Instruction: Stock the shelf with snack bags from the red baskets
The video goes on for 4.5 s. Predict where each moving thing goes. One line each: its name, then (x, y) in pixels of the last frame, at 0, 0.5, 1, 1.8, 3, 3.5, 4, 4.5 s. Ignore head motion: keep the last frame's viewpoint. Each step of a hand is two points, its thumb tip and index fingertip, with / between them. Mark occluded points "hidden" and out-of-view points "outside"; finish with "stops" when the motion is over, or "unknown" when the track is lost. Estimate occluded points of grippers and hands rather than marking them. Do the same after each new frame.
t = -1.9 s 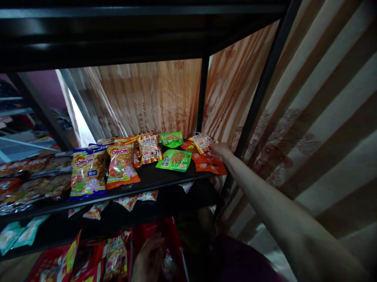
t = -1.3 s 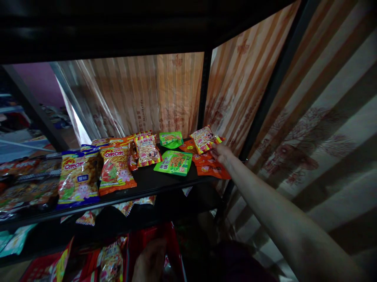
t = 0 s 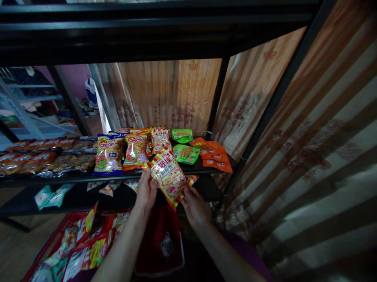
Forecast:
red and yellow striped snack bag: (168, 177) (165, 197) (168, 193) (156, 185) (165, 180) (168, 186) (166, 183) (170, 198)
left hand: (151, 168)/(151, 167) (156, 176)/(155, 173) (154, 179)/(160, 177) (152, 192)/(153, 186) (155, 177)/(158, 176) (159, 180)/(165, 182) (161, 183)/(159, 180) (165, 193)/(164, 189)
right hand: (184, 187)/(185, 188) (192, 178)/(187, 175) (182, 170)/(182, 172) (180, 196)/(177, 192) (168, 207)/(168, 210) (168, 213)/(169, 218) (186, 207)/(189, 203) (188, 208)/(181, 198)

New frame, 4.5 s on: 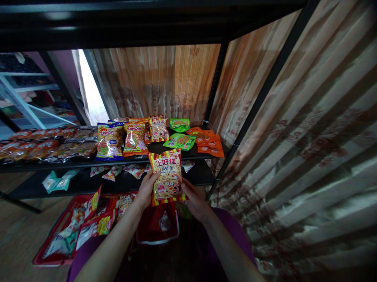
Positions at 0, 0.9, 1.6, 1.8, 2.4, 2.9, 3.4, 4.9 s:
red and yellow striped snack bag: (167, 177) (148, 180) (157, 185) (158, 186) (162, 184) (169, 181) (167, 175) (163, 157)
left hand: (162, 172)/(161, 170) (140, 178)/(148, 175) (144, 167)/(146, 166) (149, 172)/(148, 171) (152, 166)/(151, 169) (150, 167)/(150, 167) (147, 160)/(150, 162) (160, 161)/(158, 159)
right hand: (182, 184)/(177, 177) (172, 187)/(177, 174) (180, 194)/(175, 190) (180, 195)/(176, 191) (185, 196)/(180, 192) (188, 195)/(187, 192) (187, 189)/(185, 185) (190, 158)/(184, 156)

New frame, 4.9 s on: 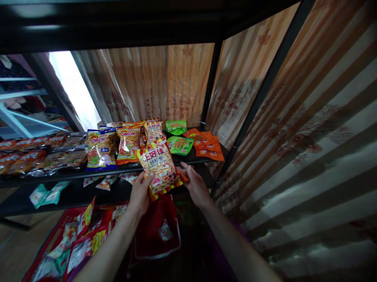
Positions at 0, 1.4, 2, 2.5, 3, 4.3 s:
red and yellow striped snack bag: (159, 166) (162, 151) (157, 136) (156, 142) stops
green snack pouch: (180, 146) (201, 136) (198, 132) stops
left hand: (156, 172)/(154, 168) (159, 153)/(157, 153) (154, 138)/(148, 134) (152, 145)/(146, 138) (151, 144)/(147, 138) (178, 190)/(186, 187)
right hand: (188, 166)/(181, 163) (208, 139)/(208, 140) (166, 143)/(168, 135) (165, 148)/(166, 142) (164, 144)/(168, 139) (184, 136)/(182, 135)

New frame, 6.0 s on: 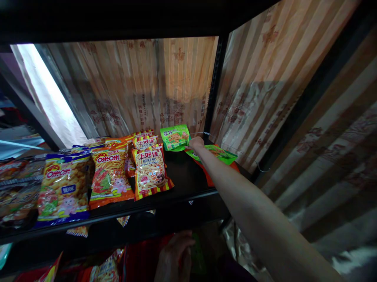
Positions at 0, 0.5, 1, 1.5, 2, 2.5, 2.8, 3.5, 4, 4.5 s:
green snack pouch: (217, 154) (217, 154) (217, 154) (217, 154) (222, 158) (227, 154) (228, 163) (214, 155) (188, 151) (181, 151)

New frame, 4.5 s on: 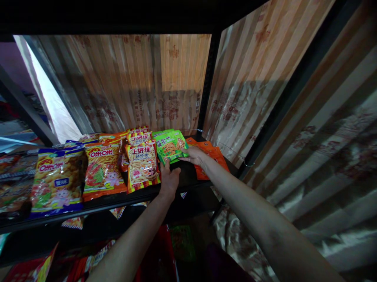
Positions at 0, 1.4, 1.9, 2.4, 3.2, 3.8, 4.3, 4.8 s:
right hand: (180, 150)/(180, 147) (181, 148)/(181, 142) (185, 149)/(182, 148) (181, 147)/(179, 146) (187, 148)/(185, 144) (189, 151)/(187, 147) (188, 151)/(186, 148) (182, 136)/(181, 141)

